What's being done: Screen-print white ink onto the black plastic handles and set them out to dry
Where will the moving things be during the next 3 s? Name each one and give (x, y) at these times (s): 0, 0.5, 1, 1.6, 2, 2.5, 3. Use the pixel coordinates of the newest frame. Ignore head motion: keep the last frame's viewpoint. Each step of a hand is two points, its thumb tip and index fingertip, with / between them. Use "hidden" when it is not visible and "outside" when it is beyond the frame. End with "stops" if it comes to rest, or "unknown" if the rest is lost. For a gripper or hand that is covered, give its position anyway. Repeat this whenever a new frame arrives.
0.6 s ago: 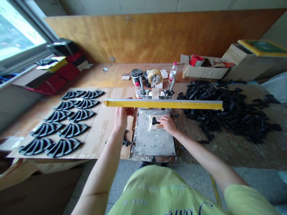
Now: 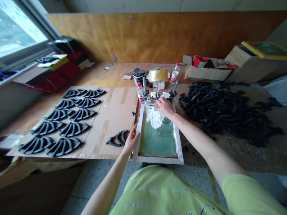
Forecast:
screen printing frame with yellow edge: (159, 134) (158, 133) (159, 133) (163, 106) (163, 106) (163, 106) (163, 125)
small wooden squeegee: (157, 106) (155, 119) (158, 101) (161, 97) stops
black plastic handle: hidden hidden hidden (153, 128) (103, 152) (114, 144) (106, 146)
black plastic handle: hidden hidden hidden (203, 145) (200, 147) (161, 123) hidden
left hand: (140, 132)/(136, 126) (139, 132)/(137, 127) (131, 123)/(136, 121) (151, 129)/(155, 132) (108, 151)/(109, 155) (118, 128)/(118, 133) (127, 113)/(137, 114)
right hand: (160, 108)/(157, 104) (161, 121)/(159, 123) (161, 103)/(158, 94) (158, 132)/(157, 131) (208, 147)/(201, 143) (165, 124)/(160, 123) (178, 114)/(175, 112)

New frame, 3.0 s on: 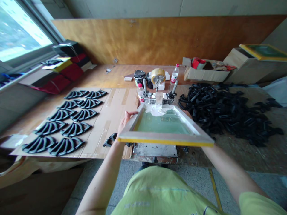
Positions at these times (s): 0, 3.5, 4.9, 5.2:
screen printing frame with yellow edge: (162, 124) (162, 130) (161, 134) (168, 108)
left hand: (128, 112)/(137, 114) (130, 118)/(137, 119) (131, 123)/(137, 122) (127, 102)/(136, 103)
right hand: (177, 114)/(174, 112) (178, 112)/(175, 112) (163, 99)/(162, 90) (175, 112)/(174, 110)

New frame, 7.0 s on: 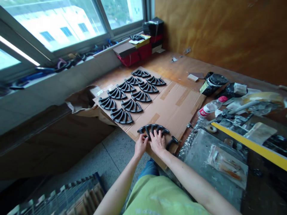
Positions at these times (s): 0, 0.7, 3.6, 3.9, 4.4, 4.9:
screen printing frame with yellow edge: (256, 140) hidden (254, 205) (237, 190) (248, 198) outside
small wooden squeegee: (260, 133) hidden (255, 146) (234, 161) (240, 175) (266, 140)
fan-shaped bunch of black handles: (153, 130) (176, 87) stops
left hand: (147, 137)/(146, 136) (158, 112)/(159, 108) (209, 163)/(199, 148) (199, 159)/(192, 146) (202, 160)/(195, 147) (258, 147)/(245, 139)
right hand: (150, 140)/(150, 133) (172, 91)/(174, 91) (263, 156)/(271, 145) (242, 167)/(235, 164) (239, 175)/(231, 171) (280, 170)/(277, 166)

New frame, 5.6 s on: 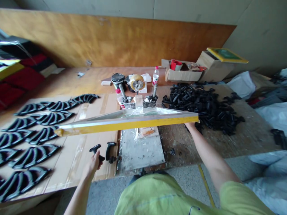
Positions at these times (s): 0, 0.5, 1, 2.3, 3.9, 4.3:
screen printing frame with yellow edge: (137, 119) (137, 119) (142, 140) (137, 146) (141, 119) (138, 144)
black plastic handle: (97, 153) (103, 155) stops
left hand: (103, 149)/(104, 157) (99, 127)/(105, 131) (105, 134)/(115, 132) (113, 140)/(117, 134) (100, 119)/(108, 121) (107, 135)/(117, 133)

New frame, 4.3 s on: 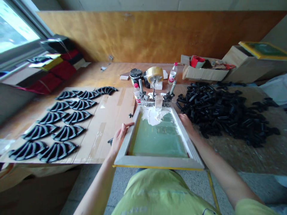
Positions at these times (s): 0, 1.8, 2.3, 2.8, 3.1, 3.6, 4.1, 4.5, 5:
screen printing frame with yellow edge: (158, 136) (159, 113) (159, 113) (159, 113) (161, 113) (161, 114) (157, 136) (154, 136) (155, 136)
small wooden squeegee: (159, 102) (159, 102) (159, 102) (159, 102) (159, 102) (159, 102) (159, 102) (153, 113) (153, 124)
black plastic handle: hidden (158, 124) (106, 147) (113, 148) (111, 148) (107, 146) stops
black plastic handle: hidden hidden hidden (183, 120) (158, 121) (154, 124) hidden hidden hidden
left hand: (126, 124)/(134, 124) (133, 116)/(136, 113) (112, 146)/(117, 151) (118, 126)/(119, 129) (125, 106)/(128, 108) (128, 108)/(127, 104) (128, 126)/(133, 125) (136, 135)/(136, 130) (135, 135)/(136, 131)

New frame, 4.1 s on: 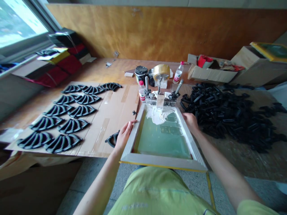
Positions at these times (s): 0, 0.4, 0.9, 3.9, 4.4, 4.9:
screen printing frame with yellow edge: (161, 135) (158, 135) (158, 135) (163, 113) (176, 108) (176, 108)
small wooden squeegee: (161, 101) (159, 111) (158, 122) (160, 94) stops
white wiping cloth: hidden hidden hidden hidden (151, 133) (154, 139)
left hand: (133, 123)/(137, 123) (140, 132)/(139, 127) (139, 132)/(139, 128) (146, 140)/(146, 137) (142, 143)/(142, 138) (143, 142)/(142, 138)
right hand: (180, 115)/(179, 113) (159, 113)/(158, 111) (163, 123)/(159, 124) (190, 116)/(188, 115) (151, 140)/(145, 136) (153, 148)/(147, 141)

